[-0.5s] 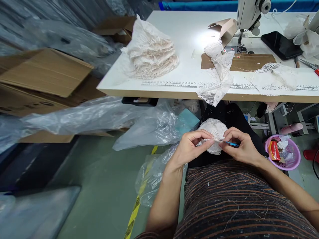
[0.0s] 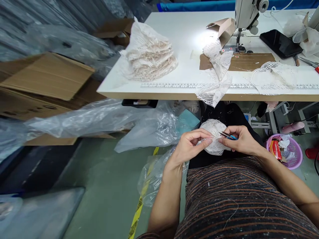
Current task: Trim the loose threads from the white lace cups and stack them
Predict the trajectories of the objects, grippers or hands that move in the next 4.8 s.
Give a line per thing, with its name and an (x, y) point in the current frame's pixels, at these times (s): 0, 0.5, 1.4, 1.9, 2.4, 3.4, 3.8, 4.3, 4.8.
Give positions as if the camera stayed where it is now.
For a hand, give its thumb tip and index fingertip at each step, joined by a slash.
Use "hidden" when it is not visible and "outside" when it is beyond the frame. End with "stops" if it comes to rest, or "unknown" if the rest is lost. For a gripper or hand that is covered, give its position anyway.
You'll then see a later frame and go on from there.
blue thread snips: (229, 136) (230, 134) (228, 124) (227, 123) (230, 122) (227, 119) (238, 121) (238, 122) (222, 120)
white lace cup: (214, 141) (216, 140) (210, 135) (211, 136) (208, 134) hidden hidden hidden hidden
white lace cup: (213, 92) (213, 92) (213, 92) (213, 92) (213, 92) (209, 109) (215, 117) (222, 133) (216, 137)
left hand: (213, 140)/(213, 142) (215, 138)/(207, 139) (202, 132)/(200, 132) (220, 121)/(212, 124) (199, 119)/(199, 119) (221, 127)/(218, 137) (208, 124)/(205, 139) (223, 124)/(228, 123) (221, 127)/(219, 128)
right hand: (213, 142)/(225, 142) (215, 137)/(224, 137) (217, 124)/(223, 128) (217, 124)/(225, 127) (221, 121)/(224, 121) (217, 119)/(217, 116) (229, 125)/(224, 123) (231, 128)/(224, 128) (221, 117)/(221, 131)

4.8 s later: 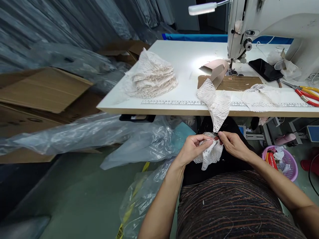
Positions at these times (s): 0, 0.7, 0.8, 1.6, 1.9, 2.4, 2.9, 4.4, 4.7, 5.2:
blue thread snips: (218, 135) (218, 138) (218, 139) (217, 124) (224, 126) (231, 128) (229, 130) (235, 135) (235, 139) (215, 153)
white lace cup: (211, 151) (209, 151) (209, 151) (204, 147) (200, 150) (200, 150) (200, 150) (200, 150) (200, 150) hidden
white lace cup: (219, 110) (219, 110) (219, 110) (219, 110) (217, 110) (216, 132) (215, 140) (225, 144) (221, 148) (213, 169)
left hand: (216, 142)/(215, 142) (214, 142)/(212, 144) (214, 142)/(212, 144) (203, 128)/(202, 131) (191, 104)/(194, 99) (194, 101)/(198, 107) (215, 128)/(214, 131) (197, 127)/(203, 130) (199, 142)/(198, 134) (203, 144)/(206, 143)
right hand: (216, 132)/(216, 145) (216, 133)/(217, 144) (216, 136)/(219, 146) (216, 121)/(216, 122) (218, 125)/(216, 127) (217, 127)/(225, 136) (219, 131)/(223, 138) (222, 139)/(227, 142) (222, 145)/(229, 150) (197, 162)/(205, 169)

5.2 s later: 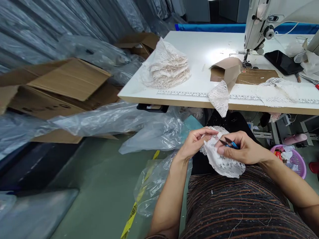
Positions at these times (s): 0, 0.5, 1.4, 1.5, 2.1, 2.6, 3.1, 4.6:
blue thread snips: (230, 143) (232, 140) (235, 136) (236, 135) (236, 136) (237, 131) (236, 127) hidden
white lace cup: (225, 159) (217, 144) (222, 142) (223, 142) (221, 142) (221, 143) stops
left hand: (215, 136)/(217, 135) (219, 137)/(217, 138) (221, 136)/(214, 136) (221, 136)/(215, 134) (218, 135)/(213, 135) (215, 134)/(207, 136) (216, 136)/(210, 127) (220, 134)/(216, 126)
right hand: (214, 151)/(219, 158) (219, 141)/(224, 141) (222, 138)/(229, 142) (223, 137)/(230, 141) (221, 138)/(228, 141) (222, 137)/(227, 139) (221, 133)/(227, 135) (243, 101)/(245, 84)

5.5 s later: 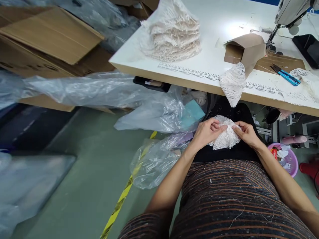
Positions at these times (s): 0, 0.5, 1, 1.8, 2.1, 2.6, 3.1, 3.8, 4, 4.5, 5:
blue thread snips: (286, 76) (286, 76) (286, 76) (286, 76) (286, 76) (286, 76) (286, 76) (276, 70) (275, 69) (274, 93) (239, 114)
white lace cup: (224, 134) (229, 139) (230, 139) (222, 135) (222, 134) (218, 135) stops
white lace cup: (233, 83) (233, 83) (233, 83) (233, 83) (233, 83) (232, 84) (227, 111) (233, 123) (230, 124) (222, 125) (225, 127)
left hand: (225, 127)/(220, 126) (236, 147)/(234, 148) (234, 139)/(230, 136) (218, 122)/(226, 114) (222, 127)/(224, 117) (234, 93)/(227, 108) (214, 88)/(226, 103) (239, 107)/(233, 108) (237, 113)/(234, 111) (233, 109)/(232, 112) (239, 114)/(234, 118)
right hand: (231, 126)/(230, 128) (231, 128)/(231, 129) (230, 130)/(230, 131) (231, 130)/(226, 131) (231, 126)/(226, 129) (245, 109)/(236, 107) (238, 117)/(229, 113) (274, 70)/(274, 72) (276, 70)/(276, 76) (271, 94)/(264, 99) (241, 110)/(240, 125)

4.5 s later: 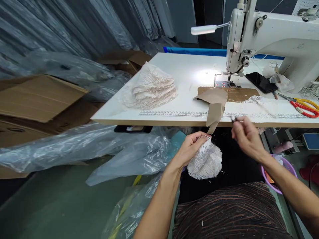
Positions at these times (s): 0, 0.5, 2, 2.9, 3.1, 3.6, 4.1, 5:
blue thread snips: (235, 120) (216, 140) (299, 102) stops
white lace cup: (204, 154) (206, 156) (221, 134) (201, 167) (200, 167) hidden hidden hidden
white lace cup: (261, 106) (261, 106) (260, 108) (214, 158) (217, 157) (215, 163) (214, 161) (212, 161)
left hand: (211, 137)/(212, 139) (216, 141)/(214, 144) (228, 127)/(224, 126) (213, 147)/(214, 148) (211, 148)/(214, 151) (218, 161)/(217, 164) (215, 156)/(210, 158) (212, 151)/(203, 142)
right hand: (233, 122)/(232, 125) (217, 136)/(221, 149) (268, 103)/(265, 104) (210, 154)/(217, 150) (211, 154)/(218, 151) (218, 162)/(219, 164) (218, 159)/(221, 162) (221, 158)/(222, 157)

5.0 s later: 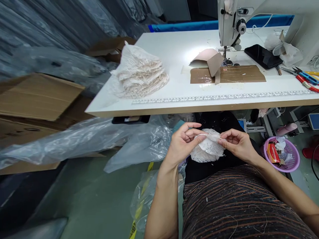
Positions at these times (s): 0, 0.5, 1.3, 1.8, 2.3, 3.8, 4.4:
small stack of lace cups: (207, 151) (207, 151) (207, 151) (207, 151) (205, 148) (130, 99) (93, 42)
left hand: (208, 135)/(200, 127) (213, 138)/(208, 130) (199, 144)/(197, 141) (196, 141)/(198, 140) (212, 154)/(214, 148) (103, 68)/(113, 74) (68, 52)/(59, 56)
right hand: (218, 142)/(220, 141) (216, 142)/(219, 132) (212, 135)/(214, 135) (214, 135)/(215, 135) (215, 137)/(214, 136) (211, 136)/(213, 138) (121, 25)/(118, 15)

